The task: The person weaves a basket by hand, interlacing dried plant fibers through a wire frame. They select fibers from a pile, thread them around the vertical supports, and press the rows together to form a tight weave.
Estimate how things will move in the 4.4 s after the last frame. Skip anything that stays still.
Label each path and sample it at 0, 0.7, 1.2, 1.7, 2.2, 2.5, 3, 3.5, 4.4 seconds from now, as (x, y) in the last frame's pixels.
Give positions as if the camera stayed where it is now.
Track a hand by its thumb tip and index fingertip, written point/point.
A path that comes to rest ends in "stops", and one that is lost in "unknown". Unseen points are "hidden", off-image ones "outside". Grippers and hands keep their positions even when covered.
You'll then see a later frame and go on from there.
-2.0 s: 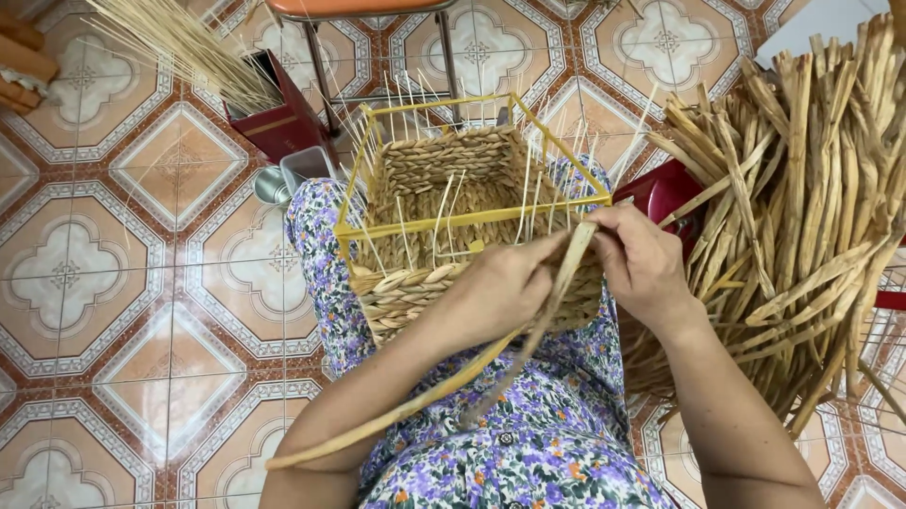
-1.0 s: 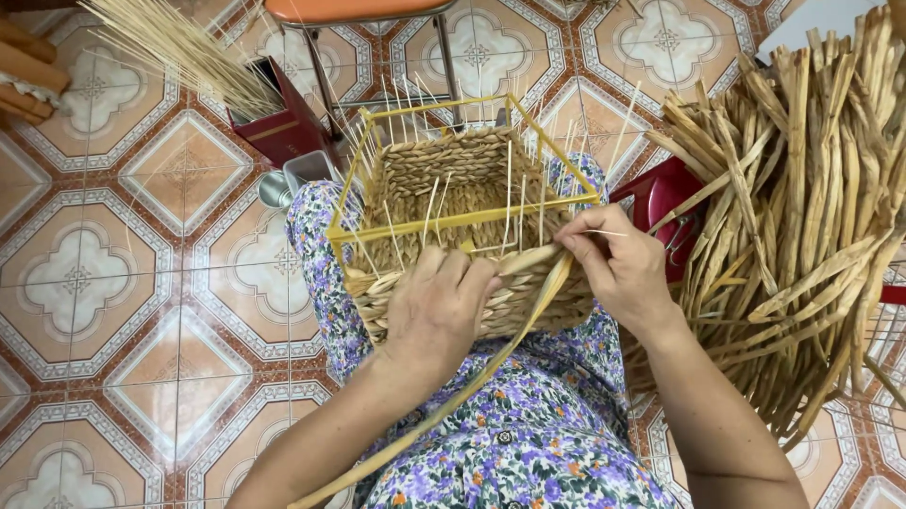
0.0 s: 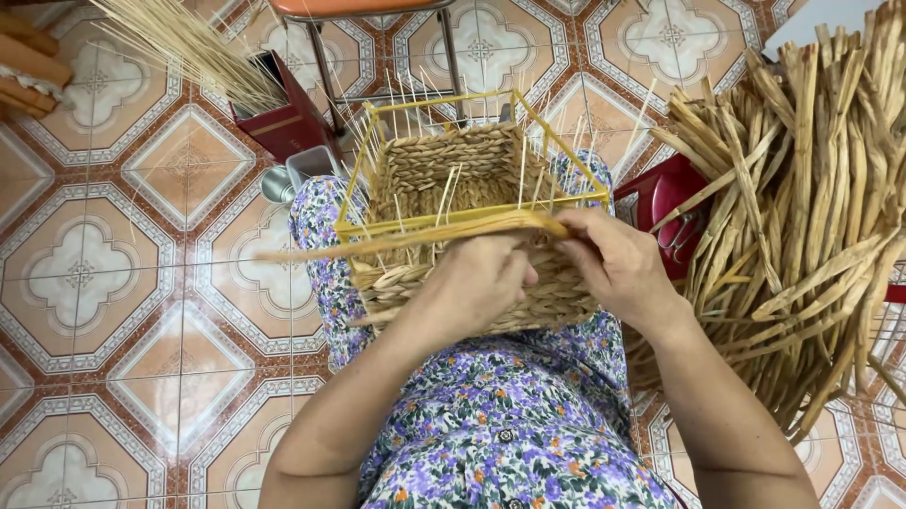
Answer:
long yellow-green dried fiber strand: (411, 238) (394, 300) (393, 308) (325, 369) (431, 324) (494, 298) (490, 301) (486, 303) hidden
short tan dried fiber strand: hidden (517, 277) (481, 217) (446, 159) (515, 259) (482, 256) (419, 262) (469, 267) (384, 285)
left hand: (523, 256)/(543, 245) (505, 266)/(493, 228) (490, 306)/(514, 249) (531, 363)/(505, 321) (532, 277)/(544, 261) (487, 275)/(476, 237) (504, 254)/(495, 261) (463, 300)/(446, 252) (507, 244)/(508, 221)
right hand: (561, 242)/(562, 217) (550, 237)/(538, 217) (560, 233)/(566, 210) (538, 236)/(544, 221) (555, 233)/(554, 225) (524, 239)/(522, 231) (528, 243)/(524, 232) (532, 227)/(536, 219) (531, 243)/(532, 233)

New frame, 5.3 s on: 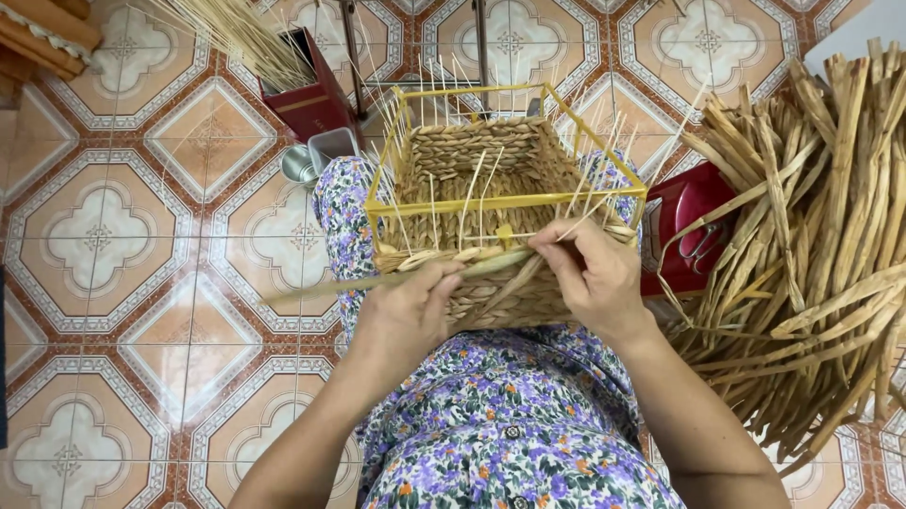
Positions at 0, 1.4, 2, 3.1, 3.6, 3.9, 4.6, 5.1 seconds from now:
long yellow-green dried fiber strand: (396, 279) hidden hidden (471, 307) (471, 307) (471, 307) (525, 265) (421, 247)
short tan dried fiber strand: (510, 287) (490, 250) (505, 285) (488, 259) (462, 285) (475, 278) (439, 272) (436, 263)
left hand: (454, 281)/(454, 261) (508, 270)/(500, 221) (522, 265)/(524, 243) (501, 269)/(484, 247) (428, 329)/(417, 319) (426, 337)/(416, 333) (531, 364)/(504, 282) (433, 302)/(408, 270)
right hand: (542, 248)/(541, 242) (530, 276)/(533, 239) (524, 203)/(510, 205) (519, 209)/(503, 218) (563, 92)/(547, 88) (590, 244)/(596, 241) (616, 234)/(600, 231) (492, 253)/(491, 233)

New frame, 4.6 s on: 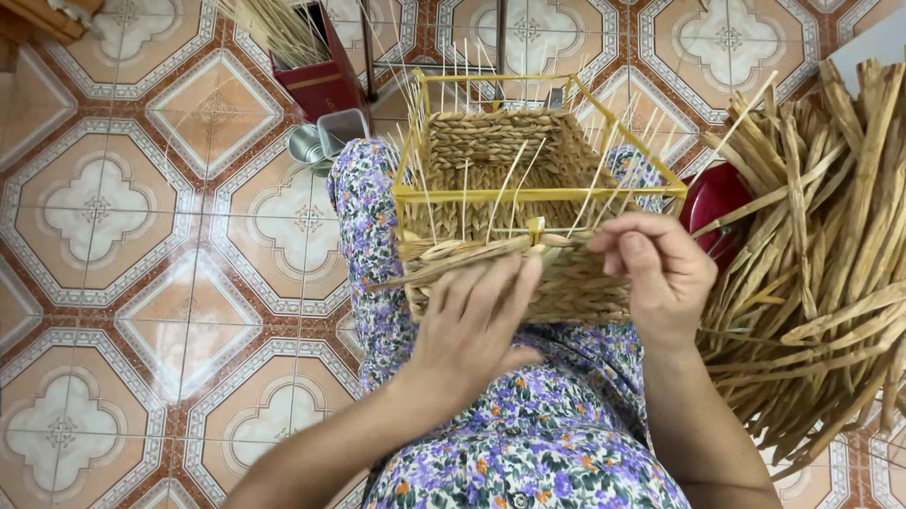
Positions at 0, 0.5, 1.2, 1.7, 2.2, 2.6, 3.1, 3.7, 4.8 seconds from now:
long yellow-green dried fiber strand: (549, 257) (446, 233) (403, 262) (382, 271) (444, 260) (444, 285) (443, 316) (437, 250) (372, 231)
short tan dried fiber strand: (460, 260) (456, 250) hidden hidden (475, 220) (462, 230) (445, 244) hidden hidden
left hand: (548, 358)/(528, 274) (461, 289)/(440, 254) (516, 289)/(518, 260) (479, 313)/(469, 237) (404, 228)/(408, 202) (481, 235)/(467, 242) (441, 265)/(414, 234) (438, 306)/(459, 240) (442, 268)/(430, 231)
right hand: (640, 232)/(623, 228) (512, 244)/(514, 224) (511, 247)/(506, 223) (519, 241)/(522, 222) (497, 240)/(500, 225) (517, 235)/(513, 222) (487, 244)/(471, 227) (536, 218)/(534, 199) (468, 233)/(470, 231)

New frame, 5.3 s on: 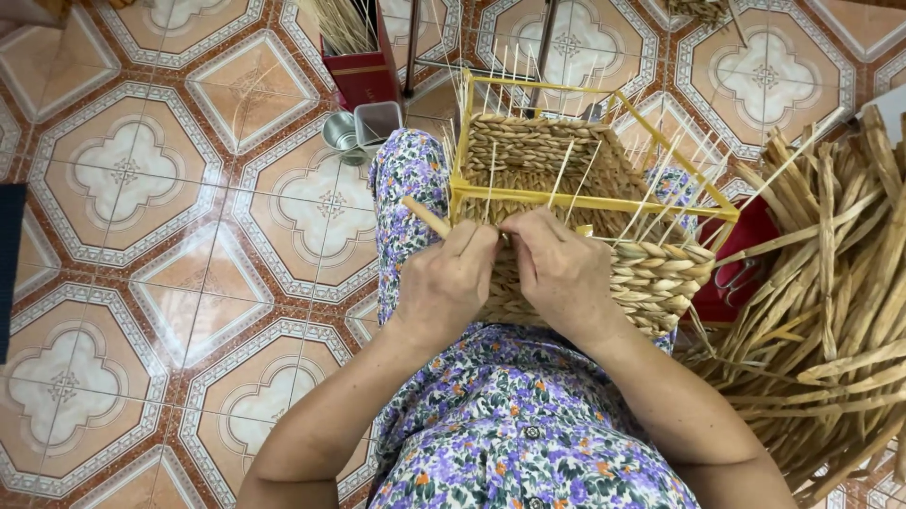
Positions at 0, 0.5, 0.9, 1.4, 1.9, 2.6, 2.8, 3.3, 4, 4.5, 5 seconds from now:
long yellow-green dried fiber strand: (422, 238) (431, 252) (422, 238) (373, 256) (443, 232) (425, 274) (425, 274) (425, 274) (425, 274) (471, 252) (450, 242)
short tan dried fiber strand: (428, 218) (474, 264) (478, 252) (506, 208) (488, 218) (462, 232) (462, 232) (462, 232) (462, 232) hidden hidden
long tapered dried fiber strand: hidden hidden hidden hidden hidden (825, 232) (792, 257) (659, 340) hidden hidden hidden
left hand: (491, 243)/(484, 247) (408, 258)/(407, 246) (442, 261)/(458, 234) (490, 251)/(491, 237) (439, 242)/(430, 235) (316, 247)/(312, 231) (300, 239)/(296, 228) (582, 379)/(589, 289) (364, 332)/(366, 306) (466, 253)/(470, 232) (464, 255)/(463, 237)
right hand: (515, 232)/(508, 227) (515, 224)/(518, 218) (510, 249)/(509, 222) (513, 230)/(515, 210) (481, 235)/(484, 227) (795, 262)/(853, 244) (797, 284)/(825, 274) (722, 321)/(725, 299) (506, 263)/(505, 208) (513, 268)/(517, 257) (481, 239)/(485, 228)

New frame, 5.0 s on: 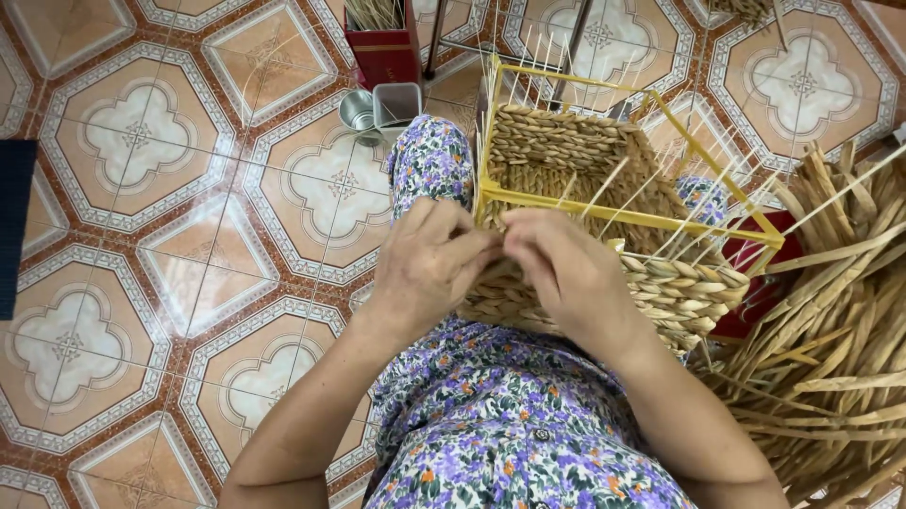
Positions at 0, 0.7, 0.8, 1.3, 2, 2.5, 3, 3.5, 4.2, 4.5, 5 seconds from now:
woven basket with yellow wire frame: (612, 212) (612, 220) (613, 216) (615, 216) (610, 213) (611, 213) (621, 213) (686, 212) (516, 206) (527, 199) (506, 204)
long yellow-green dried fiber strand: (471, 240) (440, 222) (452, 181) (504, 180) (433, 218) (422, 211) hidden hidden hidden hidden hidden
long tapered dried fiber strand: hidden (430, 285) (455, 269) (439, 296) (438, 294) (455, 265) (471, 235) (489, 203) (533, 309) (558, 290) (575, 295)
left hand: (489, 257)/(490, 239) (415, 232)/(394, 206) (445, 267)/(414, 261) (458, 218)/(463, 200) (390, 225)/(384, 213) (474, 286)/(444, 208) (471, 217)/(471, 210) (424, 142)/(442, 132) (394, 179)/(391, 157) (427, 160)/(393, 127) (679, 207)/(690, 204)
right hand: (510, 242)/(515, 232) (486, 247)/(489, 222) (487, 236)/(493, 215) (505, 258)/(492, 219) (566, 255)/(553, 238) (496, 235)/(494, 210) (484, 235)/(488, 216) (676, 208)/(712, 208) (702, 227)/(702, 214) (705, 233)/(712, 205) (702, 212)/(704, 202)

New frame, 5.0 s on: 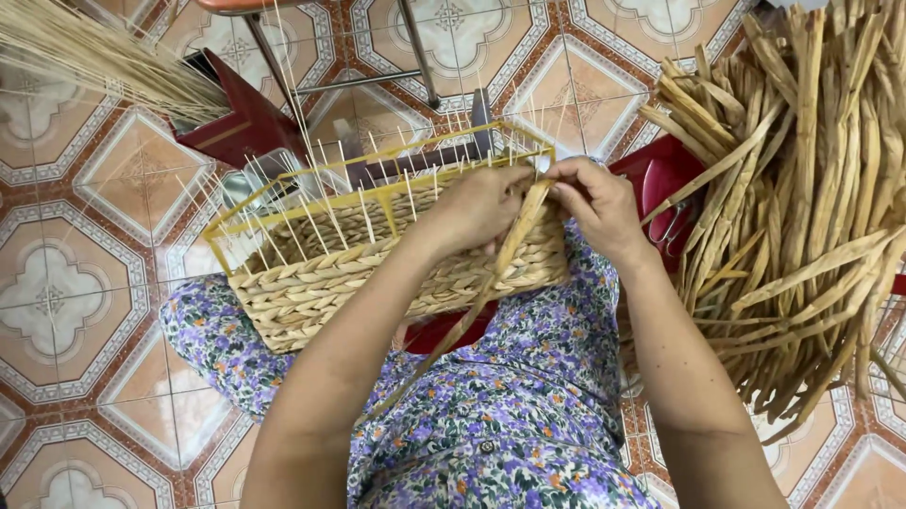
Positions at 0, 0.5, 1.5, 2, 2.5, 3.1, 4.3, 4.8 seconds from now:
woven basket with yellow wire frame: (394, 238) (396, 233) (382, 245) (381, 244) (381, 243) (388, 233) (413, 254) (413, 254)
long tapered dried fiber strand: (474, 311) (416, 279) (332, 314) (319, 350) (344, 346) (414, 281) stops
left hand: (525, 195)/(539, 183) (538, 189)/(526, 124) (484, 207)/(491, 180) (504, 201)/(513, 172) (497, 215)/(486, 197) (327, 247)/(329, 236) (126, 155)/(155, 140) unknown
right hand: (554, 186)/(551, 176) (541, 179)/(535, 166) (519, 194)/(518, 180) (527, 190)/(521, 178) (513, 203)/(508, 189) (760, 174)/(771, 157) (736, 253)/(730, 238) (727, 276)/(722, 268)

